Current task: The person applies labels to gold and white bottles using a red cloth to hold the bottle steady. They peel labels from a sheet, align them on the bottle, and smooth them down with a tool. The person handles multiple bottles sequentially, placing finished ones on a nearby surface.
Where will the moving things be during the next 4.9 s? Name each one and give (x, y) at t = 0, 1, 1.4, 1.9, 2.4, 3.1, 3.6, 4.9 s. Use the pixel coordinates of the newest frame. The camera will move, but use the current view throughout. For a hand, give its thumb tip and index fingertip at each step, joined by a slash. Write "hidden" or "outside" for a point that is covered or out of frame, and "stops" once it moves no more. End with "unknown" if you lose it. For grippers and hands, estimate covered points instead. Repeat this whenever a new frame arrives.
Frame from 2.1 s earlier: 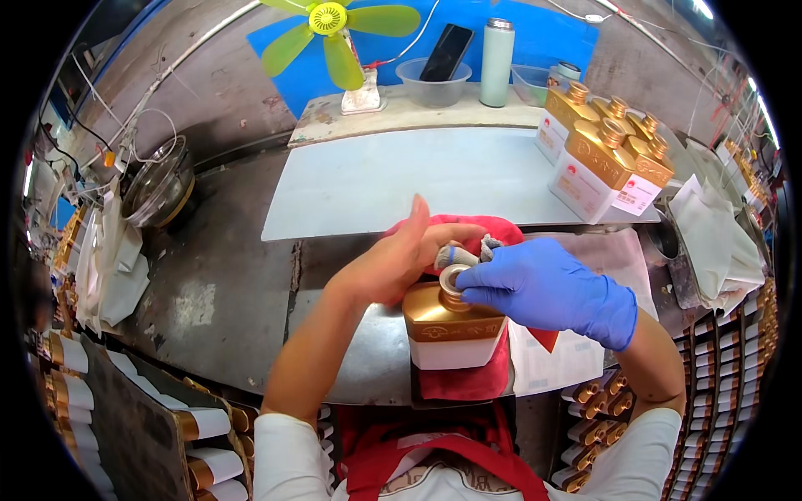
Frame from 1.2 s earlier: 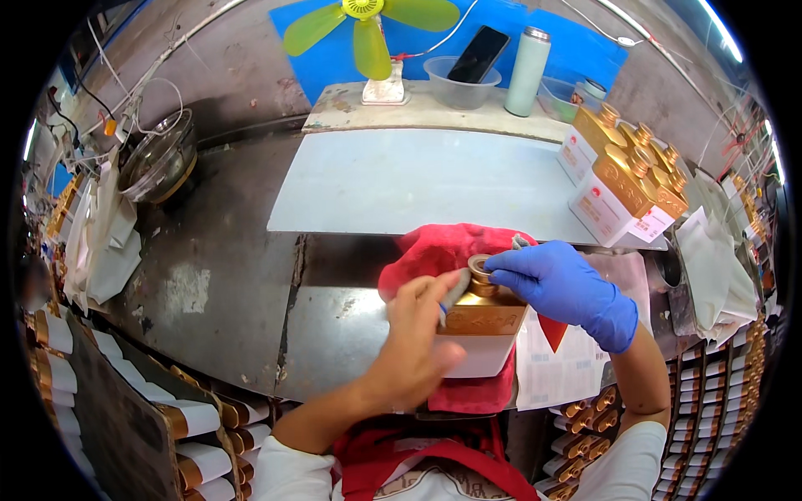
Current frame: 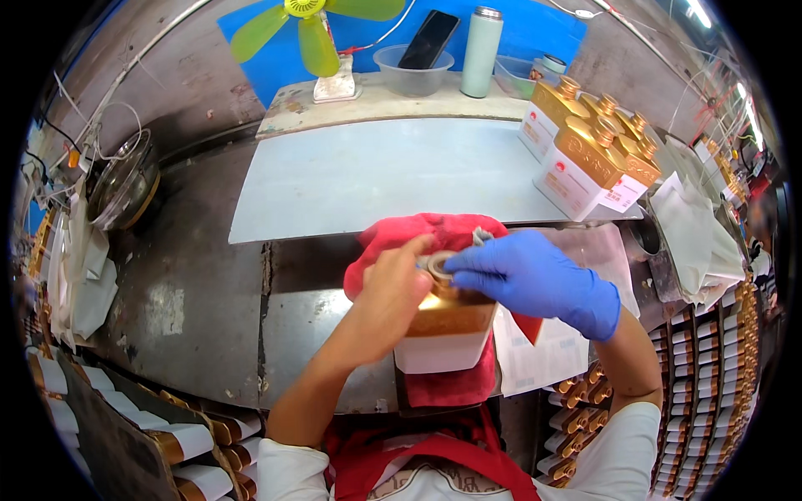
gold and white bottle: (444, 323) (421, 300) (419, 301) (417, 304) (415, 306) (422, 303) (433, 296) (435, 297)
red plastic scraper: (528, 326) (571, 392) (592, 356) (597, 279) (598, 262) (602, 284) (509, 395) hidden
clear label with red logo: hidden (582, 283) (582, 283) (582, 283) (578, 259) (532, 303) (459, 360) (439, 322)
left hand: (425, 278)/(425, 238) (404, 357)/(367, 304) (395, 356)/(364, 304) (397, 359)/(359, 312) (397, 362)/(361, 315) (412, 362)/(369, 308) (395, 365)/(376, 309) (430, 325)/(386, 272)
right hand: (459, 285)/(444, 268) (583, 345)/(582, 335) (583, 314)/(609, 293) (571, 259)/(578, 228) (571, 259)/(577, 227) (590, 246)/(594, 245) (478, 342)/(479, 336) (453, 331)/(482, 287)

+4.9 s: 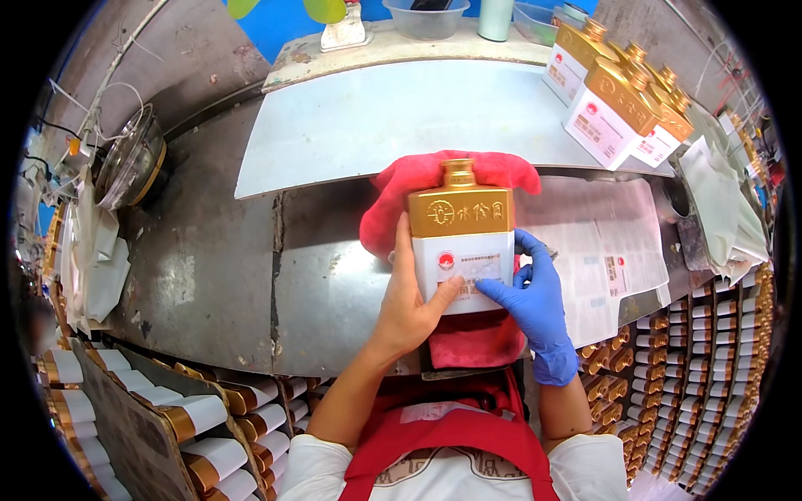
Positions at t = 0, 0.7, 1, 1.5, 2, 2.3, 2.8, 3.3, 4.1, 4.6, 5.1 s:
red plastic scraper: hidden (500, 327) (505, 325) (517, 336) (528, 325) (517, 330) (502, 331) (516, 323) (542, 314) (560, 295) (493, 282)
left hand: (457, 276)/(407, 216) (444, 248)/(405, 206) (446, 248)/(401, 200) (452, 277)/(402, 211) (407, 254)/(400, 210) (436, 267)/(401, 213) (445, 272)/(400, 213) (434, 248)/(407, 205) (419, 276)/(396, 229) (448, 323)/(404, 240) (464, 322)/(411, 245)
right hand: (482, 283)/(512, 236) (478, 267)/(505, 233) (482, 272)/(506, 235) (481, 279)/(500, 236) (517, 260)/(512, 241) (492, 274)/(510, 238) (476, 277)/(506, 236) (500, 259)/(508, 235) (551, 248)/(534, 239) (574, 294)/(560, 263) (495, 301)/(513, 258)

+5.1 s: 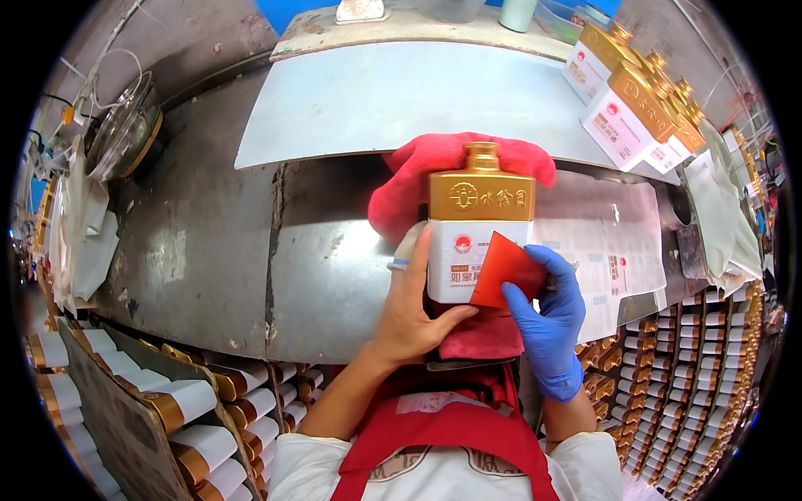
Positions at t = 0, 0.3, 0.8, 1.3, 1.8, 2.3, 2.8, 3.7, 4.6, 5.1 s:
red plastic scraper: (506, 272) (502, 268) (500, 263) (500, 262) (570, 262) (561, 260) (469, 299) (512, 250) (454, 342) (543, 177)
left hand: (471, 311)/(424, 229) (470, 310)/(419, 231) (471, 309)/(421, 230) (470, 309)/(420, 230) (447, 285)/(439, 237) (447, 279)/(452, 236) (408, 294)/(392, 241) (443, 339)/(433, 288) (423, 346)/(426, 329) (449, 331)/(418, 274)
right hand: (507, 292)/(528, 249) (503, 287)/(523, 247) (502, 279)/(517, 241) (500, 278)/(514, 238) (576, 259)/(591, 232) (558, 258)/(579, 235) (493, 317)/(481, 311) (525, 273)/(522, 270) (475, 344)/(465, 334) (548, 140)/(538, 141)

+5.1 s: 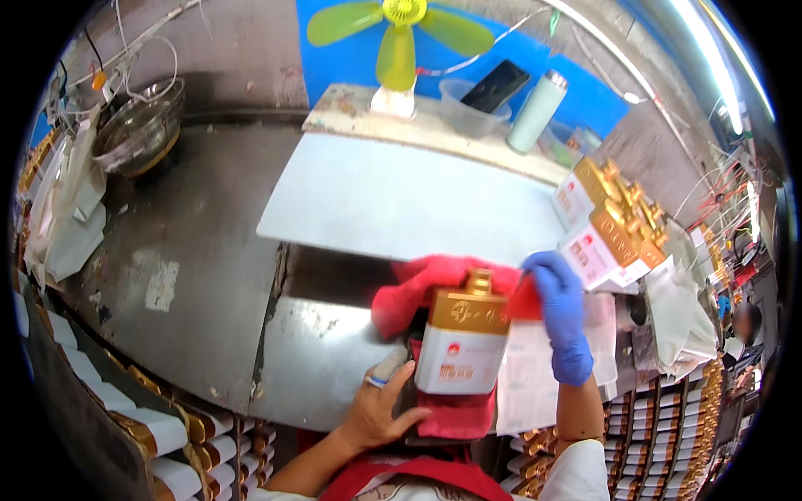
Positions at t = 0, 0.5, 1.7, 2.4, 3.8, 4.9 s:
gold and white bottle: (464, 336) (472, 367) hidden (546, 187) stops
red plastic scraper: (524, 298) (550, 393) (543, 206) (444, 351) (521, 432) (570, 423)
clear label with red logo: (462, 362) (456, 397) hidden hidden (535, 193) (535, 193)
translucent backing paper sheet: (543, 359) (543, 359) (543, 359) (543, 359) (543, 359) (560, 352)
left hand: (426, 412)/(409, 364) (432, 386)/(419, 343) (278, 443)/(253, 424) unknown
right hand: (533, 270)/(525, 269) (522, 356)/(525, 339) (529, 158)/(529, 165) (363, 333)/(369, 314) (520, 396)/(526, 377) (571, 390)/(568, 390)

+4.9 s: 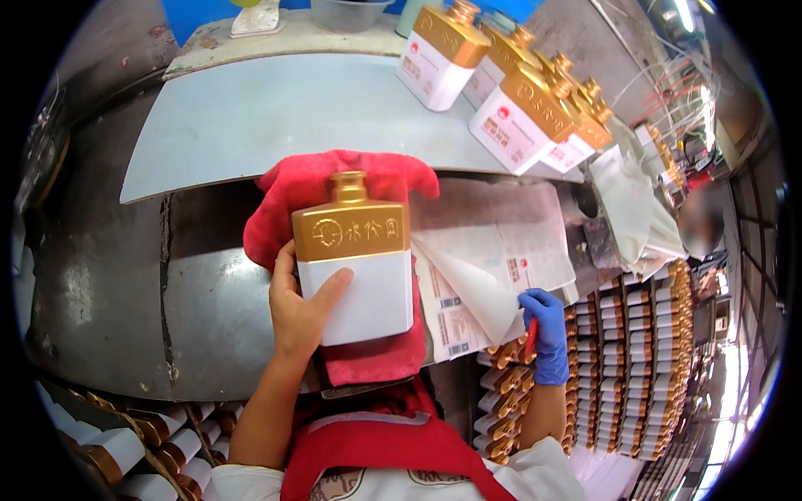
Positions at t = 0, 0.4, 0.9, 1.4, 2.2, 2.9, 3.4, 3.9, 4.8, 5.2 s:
red plastic scraper: (530, 338) (563, 357) (542, 305) (704, 282) (586, 337) (499, 373) (473, 372) (528, 372) (573, 213) (590, 257)
clear label with barcode: hidden (501, 322) (501, 322) (501, 322) (501, 322) (501, 322) (501, 322) (531, 335) (566, 249) (575, 217)
translucent backing paper sheet: (493, 257) (536, 257) (538, 236) (703, 233) hidden hidden hidden hidden hidden hidden
left hand: (347, 272)/(316, 238) (346, 279)/(315, 241) (344, 273)/(317, 238) (333, 277)/(304, 239) (311, 277)/(287, 242) (298, 269)/(286, 240) (333, 270)/(311, 240) (344, 270)/(318, 239) (332, 288)/(300, 250) (344, 269)/(318, 239)
right hand: (523, 300)/(519, 300) (576, 322)/(579, 318) (536, 268)/(540, 252) (711, 261)/(703, 258) (599, 316)/(594, 311) (515, 332)/(511, 335) (499, 334)/(495, 339) (544, 338)/(548, 335) (571, 197)/(573, 196) (584, 222)/(591, 223)

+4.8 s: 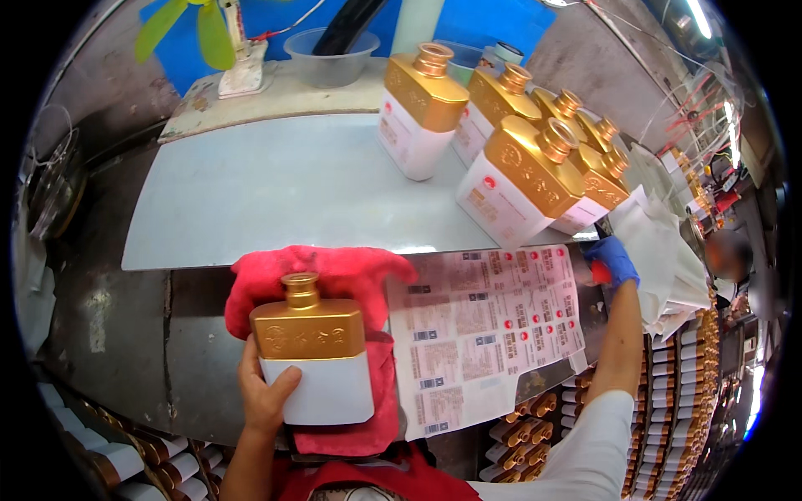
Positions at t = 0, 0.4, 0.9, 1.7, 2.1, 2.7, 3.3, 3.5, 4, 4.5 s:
gold and white bottle: (313, 358) (333, 346) (323, 350) (331, 347) stops
red plastic scraper: (599, 272) (610, 326) (426, 451) (380, 433) (384, 418) (378, 422) (377, 422) (376, 421) (381, 417) (390, 416)
clear label with barcode: (579, 324) (595, 286) (320, 430) (321, 384) (322, 384) (321, 388) (322, 385) stops
left hand: (304, 367)/(284, 322) (318, 350)/(301, 315) (261, 377)/(279, 310) (315, 375)/(280, 314) (334, 395)/(282, 314) (325, 371)/(272, 300) (334, 376)/(274, 300) (338, 375)/(268, 298) (341, 381)/(271, 297) (306, 360)/(280, 297)
right hand: (597, 255)/(601, 252) (607, 288)/(615, 288) (369, 405)/(380, 392) (350, 390)/(382, 337) (351, 374)/(390, 324) (349, 370)/(383, 319) (354, 366)/(387, 324) (350, 366)/(383, 324) (349, 366)/(383, 323) (361, 366)/(386, 324)

